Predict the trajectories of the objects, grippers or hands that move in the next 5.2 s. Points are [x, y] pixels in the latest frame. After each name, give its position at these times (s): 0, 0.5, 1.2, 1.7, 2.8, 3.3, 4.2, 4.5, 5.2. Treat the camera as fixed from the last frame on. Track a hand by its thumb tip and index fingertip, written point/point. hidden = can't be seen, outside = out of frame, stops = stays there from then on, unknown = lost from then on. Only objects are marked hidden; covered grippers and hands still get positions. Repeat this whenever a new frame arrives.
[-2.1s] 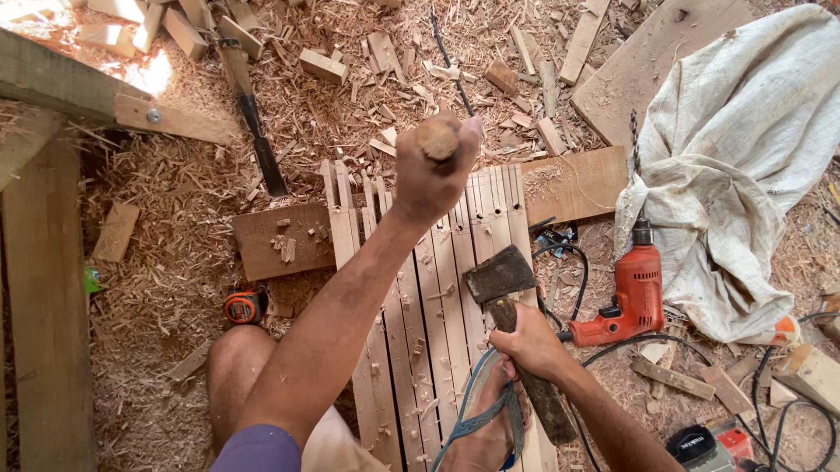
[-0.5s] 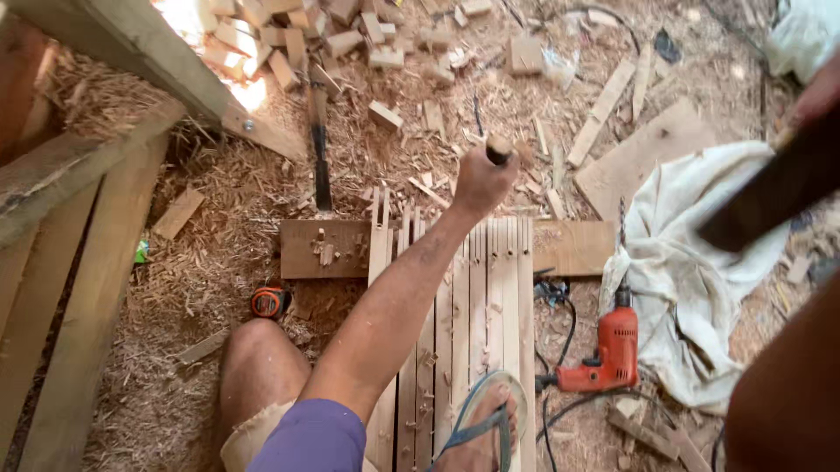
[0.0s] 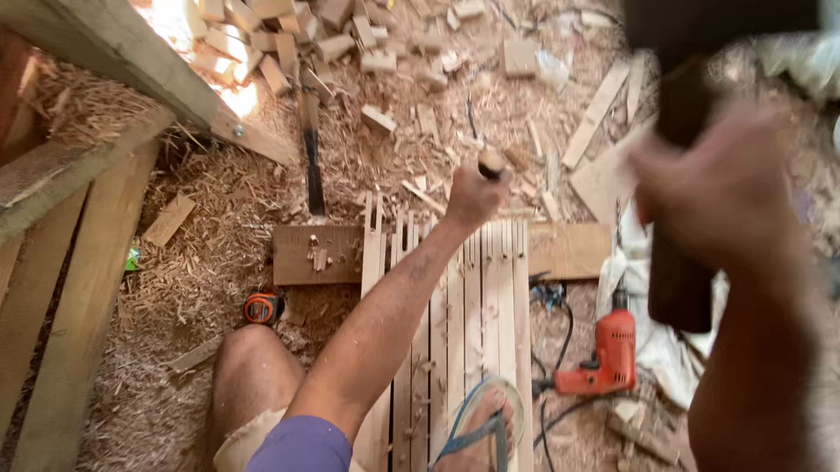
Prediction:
narrow chisel with round wooden handle: [480, 184] [478, 213] [443, 190] [443, 204] [445, 215] [459, 320] [461, 307] [462, 299] [468, 282]
hatchet with dark wooden handle: [688, 125] [548, 258] [515, 361] [516, 354] [517, 356] [515, 349] [501, 425] [496, 406] [494, 397]
left hand: [507, 173]/[503, 184] [511, 185]/[507, 188] [470, 178]/[464, 193] [471, 178]/[469, 196] [479, 185]/[474, 203] [491, 364]/[485, 334] [496, 330]/[482, 329] [492, 317]/[476, 321] [500, 297]/[484, 301]
right hand: [630, 160]/[657, 131] [532, 266]/[535, 250] [492, 358]/[498, 366] [495, 352]/[502, 358] [496, 356]/[503, 362] [494, 348]/[500, 354] [498, 410]/[511, 404] [500, 400]/[508, 396] [487, 394]/[499, 380]

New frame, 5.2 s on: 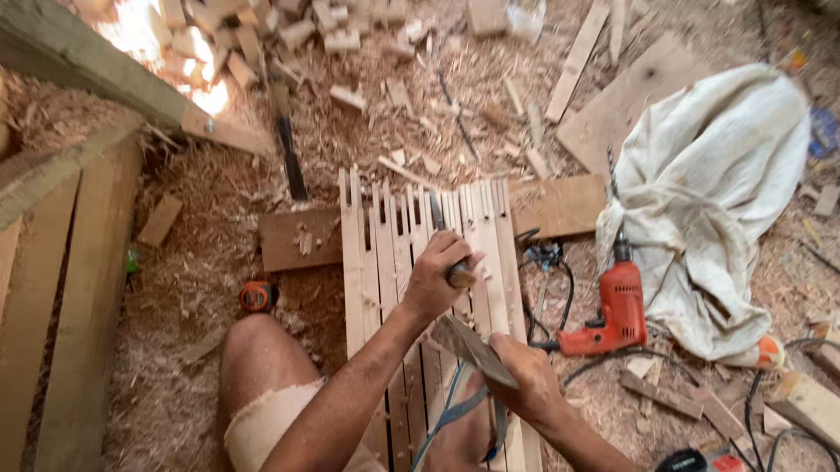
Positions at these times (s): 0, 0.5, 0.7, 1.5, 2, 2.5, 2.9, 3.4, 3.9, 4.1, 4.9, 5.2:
narrow chisel with round wooden handle: [448, 246] [445, 270] [442, 262] [443, 261] [442, 254] [438, 196] [416, 102] [419, 156] [445, 161] [448, 158] [435, 147] [439, 157]
hatchet with dark wooden handle: [488, 362] [510, 421] [484, 347] [486, 405] [476, 343] [501, 367] [516, 373] [545, 343] [677, 153] [495, 143] [530, 87] [475, 94]
left hand: [482, 259]/[466, 264] [478, 284]/[466, 290] [473, 279]/[457, 285] [463, 285]/[454, 284] [465, 280]/[453, 283] [475, 167]/[453, 203] [451, 72]/[443, 75] [450, 135]/[445, 149] [474, 137]/[469, 155] [479, 138]/[478, 147] [450, 102]/[452, 113] [458, 114]/[457, 122]
right hand: [482, 360]/[492, 344] [498, 388]/[505, 366] [494, 369]/[499, 359] [476, 367]/[482, 359] [479, 354]/[483, 348] [481, 370]/[486, 354] [492, 376]/[500, 385] [520, 343]/[528, 354] [595, 133]/[605, 156] [501, 168]/[505, 128] [515, 102]/[523, 90] [466, 112]/[475, 108]

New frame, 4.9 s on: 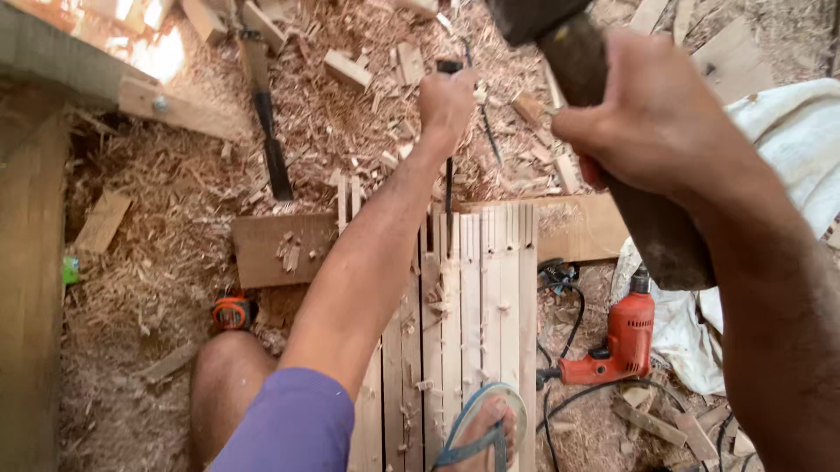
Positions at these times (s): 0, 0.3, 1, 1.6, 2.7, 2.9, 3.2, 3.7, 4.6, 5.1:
narrow chisel with round wooden handle: [449, 138] [455, 153] [452, 158] [450, 172] [454, 170] [440, 159] [459, 163] [457, 182] [432, 155] [429, 145]
hatchet with dark wooden handle: [604, 111] [521, 98] [538, 131] [533, 143] [531, 159] [562, 254] [570, 310] [534, 172] [503, 346] [501, 344]
left hand: [473, 83]/[475, 98] [484, 102]/[482, 114] [480, 105]/[478, 124] [478, 110]/[475, 120] [481, 122]/[481, 135] [452, 120]/[452, 121] [484, 144]/[483, 162] [482, 139]/[480, 162] [454, 114]/[451, 114] [448, 108]/[448, 121]
right hand: [581, 128]/[592, 112] [507, 122]/[517, 114] [524, 149]/[527, 139] [520, 163]/[524, 141] [521, 187]/[526, 174] [536, 264]/[545, 262] [542, 316]/[548, 314] [521, 205]/[525, 187] [479, 347]/[485, 355] [477, 344]/[483, 346]

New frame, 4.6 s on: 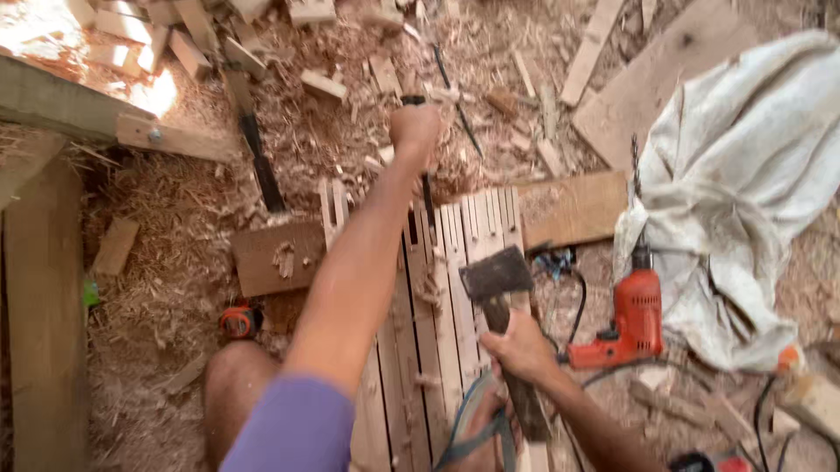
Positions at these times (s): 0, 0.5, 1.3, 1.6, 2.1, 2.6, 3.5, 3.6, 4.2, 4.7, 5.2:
narrow chisel with round wooden handle: [420, 155] [417, 146] [362, 232] [389, 219] [434, 204] [436, 219] [448, 250] [428, 187] [349, 212] [410, 203] [442, 176]
hatchet with dark wooden handle: [508, 334] [504, 332] [505, 329] [507, 322] [544, 310] [500, 264] [545, 343] [532, 346] [516, 352] [558, 341] [505, 183]
left hand: [436, 112]/[434, 113] [430, 108]/[433, 120] [394, 197]/[404, 216] [406, 183]/[407, 197] [458, 166]/[460, 181] [472, 203]/[466, 211] [479, 227]/[471, 247] [462, 174]/[448, 209] [388, 140]/[402, 174] [445, 165]/[440, 195] [469, 154]/[467, 165]
right hand: [484, 337]/[491, 345] [480, 334]/[486, 335] [483, 332]/[488, 328] [482, 324]/[487, 322] [510, 311]/[521, 307] [489, 285]/[504, 247] [519, 349]/[525, 356] [508, 351]/[510, 353] [497, 374]/[500, 375] [532, 343]/[536, 340] [508, 196]/[510, 170]

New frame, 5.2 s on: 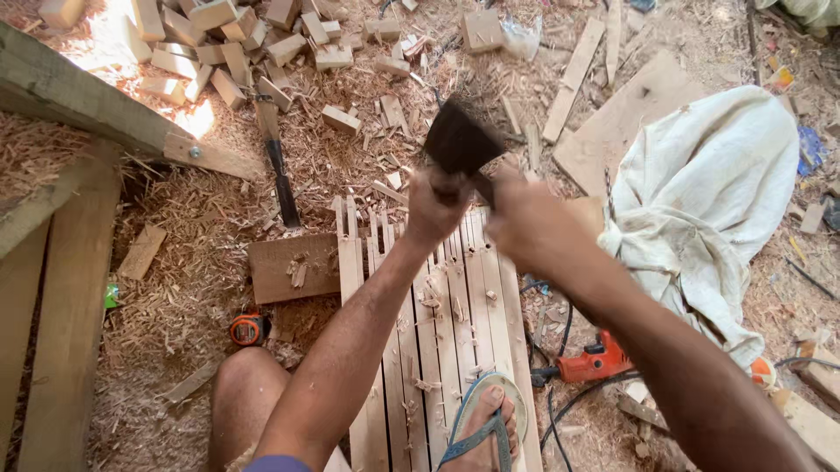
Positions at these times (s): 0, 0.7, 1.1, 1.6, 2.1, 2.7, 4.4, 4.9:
narrow chisel with round wooden handle: [442, 199] [450, 190] [454, 206] [445, 180] [440, 176] [438, 176] [438, 187] [426, 189]
hatchet with dark wooden handle: [496, 194] [666, 178] [509, 197] [510, 153] [482, 144] [490, 144] [485, 146] [566, 114]
left hand: [466, 181]/[464, 191] [475, 166]/[469, 185] [471, 177]/[472, 181] [464, 149]/[457, 160] [474, 157]/[471, 170] [462, 159]/[457, 162] [459, 150]/[459, 167] [449, 146]/[449, 152]
right hand: [498, 203]/[500, 184] [660, 91]/[665, 138] [493, 216]/[498, 181] [489, 177]/[497, 165] [463, 165]/[467, 154] [477, 166]/[488, 161] [491, 139]/[485, 140] [527, 117]/[533, 110]

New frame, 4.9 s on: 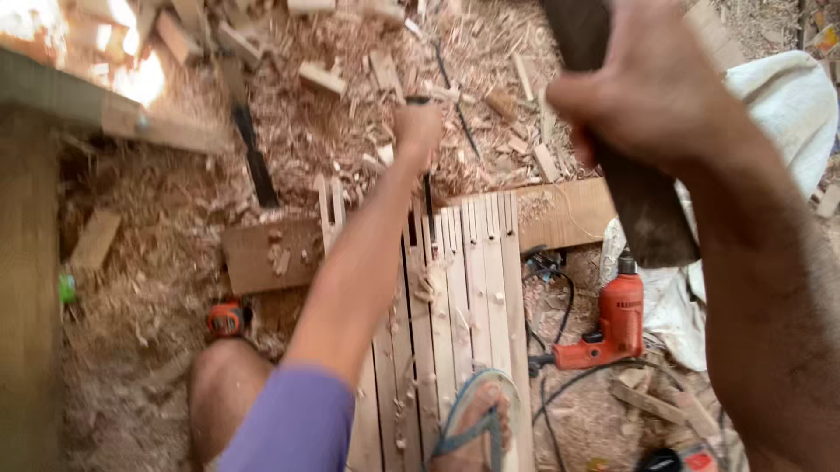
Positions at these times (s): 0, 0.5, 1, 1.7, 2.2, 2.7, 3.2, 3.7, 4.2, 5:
narrow chisel with round wooden handle: [423, 157] [437, 161] [438, 155] [397, 218] [443, 190] [445, 143] [432, 140] [433, 145] [432, 150] [439, 168]
hatchet with dark wooden handle: [610, 98] [499, 132] [609, 153] [580, 266] [681, 242] [707, 161] [615, 144] [585, 132] [557, 111] [501, 142]
left hand: [451, 107]/[451, 115] [455, 125]/[454, 133] [461, 132]/[463, 145] [433, 178]/[424, 198] [474, 163]/[474, 177] [478, 108]/[475, 128] [459, 80]/[461, 103] [456, 88]/[458, 109] [452, 93]/[452, 109] [467, 133]/[464, 148]
right hand: [559, 99]/[567, 88] [488, 159]/[494, 144] [569, 168]/[578, 164] [539, 275]/[546, 261] [588, 243]/[597, 225] [592, 184]/[606, 203] [555, 178]/[565, 151] [539, 158]/[549, 132] [524, 145]/[536, 129] [488, 171]/[495, 142]

